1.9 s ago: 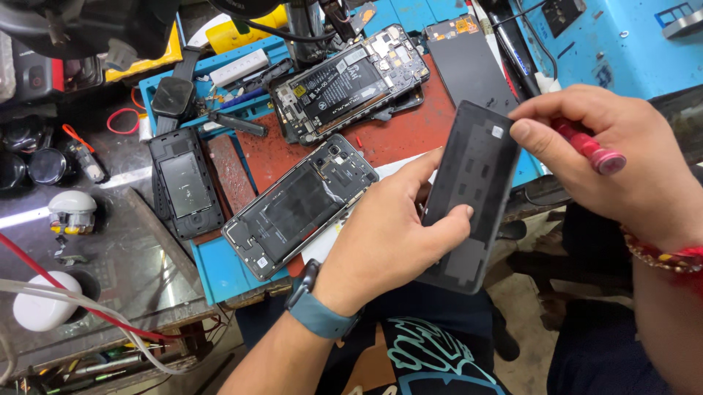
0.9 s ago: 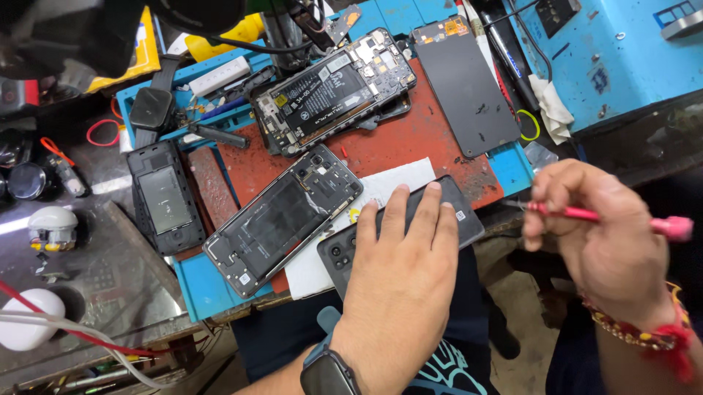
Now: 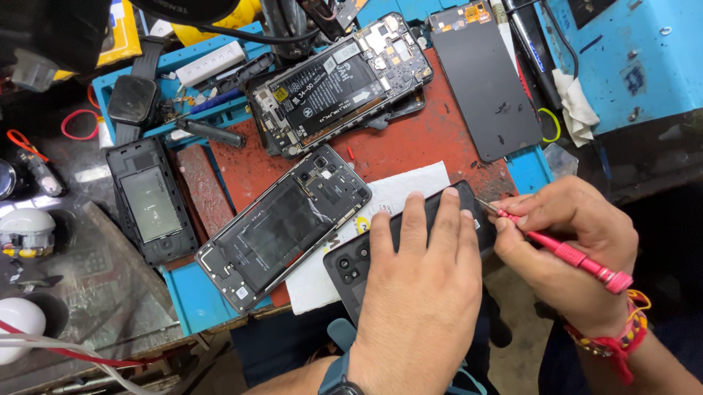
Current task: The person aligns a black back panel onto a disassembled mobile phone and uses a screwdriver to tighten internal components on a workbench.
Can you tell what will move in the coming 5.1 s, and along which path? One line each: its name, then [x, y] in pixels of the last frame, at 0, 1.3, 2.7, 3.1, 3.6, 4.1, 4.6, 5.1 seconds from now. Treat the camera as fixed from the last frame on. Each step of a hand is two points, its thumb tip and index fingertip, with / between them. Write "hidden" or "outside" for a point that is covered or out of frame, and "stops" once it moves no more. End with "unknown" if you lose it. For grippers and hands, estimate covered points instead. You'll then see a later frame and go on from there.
red precision screwdriver: [555, 246] [537, 242] [521, 224] [546, 246] [624, 243] [563, 229] [550, 226] [548, 212]
left hand: [464, 271]/[458, 210] [464, 272]/[460, 210] [463, 272]/[458, 213] [463, 273]/[459, 214] [461, 286]/[456, 219] [466, 287]/[460, 223] stops
right hand: [501, 220]/[527, 227] [489, 216]/[516, 220] [483, 196]/[491, 187] [498, 218]/[508, 213] [565, 211]/[551, 225] [504, 216]/[523, 216] [493, 218]/[510, 215] [494, 217]/[504, 207]

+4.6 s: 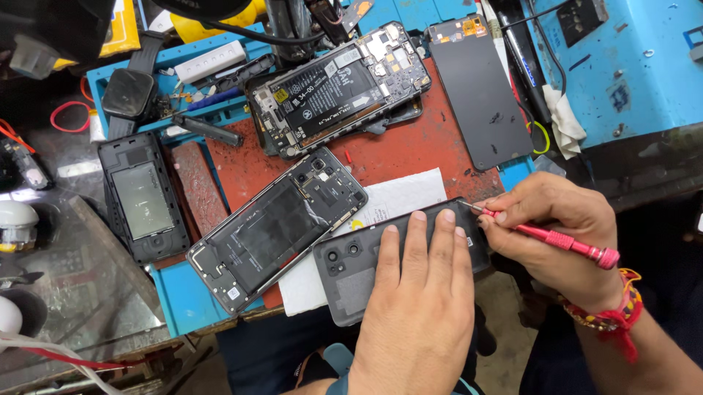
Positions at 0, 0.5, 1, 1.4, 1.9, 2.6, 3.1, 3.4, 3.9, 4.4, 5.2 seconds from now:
black phone back panel: [400, 261] [400, 260] [400, 258] [401, 258] [401, 257] [402, 260] [399, 257] [417, 269] [431, 236] [405, 196] [415, 190]
red precision screwdriver: [540, 233] [538, 219] [545, 209] [541, 222] [542, 235] [563, 250] [525, 224] [621, 237] [591, 256] [579, 264] [558, 267]
left hand: [463, 291]/[455, 230] [461, 290]/[453, 229] [461, 287]/[453, 229] [461, 287]/[454, 227] [461, 291]/[455, 229] [458, 292]/[456, 229] [454, 289]/[454, 227] [470, 304]/[471, 246] [488, 304]/[495, 249] [457, 241]/[453, 235] [471, 243]/[464, 238]
right hand: [486, 223]/[502, 220] [487, 222]/[496, 213] [492, 212]/[505, 208] [484, 214]/[500, 210] [484, 217]/[504, 218] [497, 213]/[509, 211] [496, 185]/[503, 180] [559, 183]/[550, 205] [523, 233]/[514, 246] [519, 243]/[537, 241] [502, 244]/[522, 249]

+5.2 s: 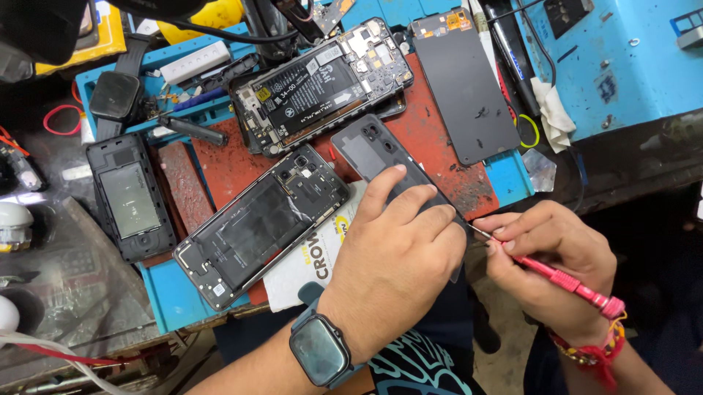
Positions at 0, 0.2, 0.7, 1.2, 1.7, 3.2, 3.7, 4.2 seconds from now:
red precision screwdriver: [546, 269] [541, 275] [529, 270] [538, 273] [530, 267] [492, 257] [604, 225] [586, 246]
left hand: [454, 245]/[448, 241] [453, 247]/[448, 242] [452, 249]/[449, 244] [450, 250]/[446, 245] [450, 249]/[446, 244] [444, 246]/[444, 241] stops
right hand: [490, 245]/[510, 251] [486, 247]/[505, 251] [477, 247]/[497, 245] [485, 246]/[506, 252] [480, 243]/[500, 244] [465, 227]/[474, 219] [522, 195]/[517, 202] [544, 210]/[534, 206]

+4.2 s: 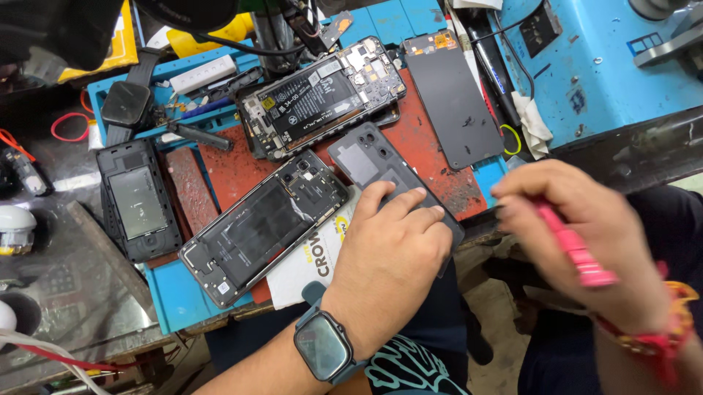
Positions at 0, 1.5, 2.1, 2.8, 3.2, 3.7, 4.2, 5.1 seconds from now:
red precision screwdriver: [566, 238] [505, 244] [504, 252] [494, 242] [535, 235] [470, 222] [500, 213] [647, 244]
right hand: [527, 207]/[518, 204] [467, 228]/[484, 228] [463, 235]/[482, 233] [458, 228]/[473, 220] [490, 201]/[477, 190] [448, 204]/[448, 196] [465, 195]/[472, 188] [564, 204]/[563, 211]

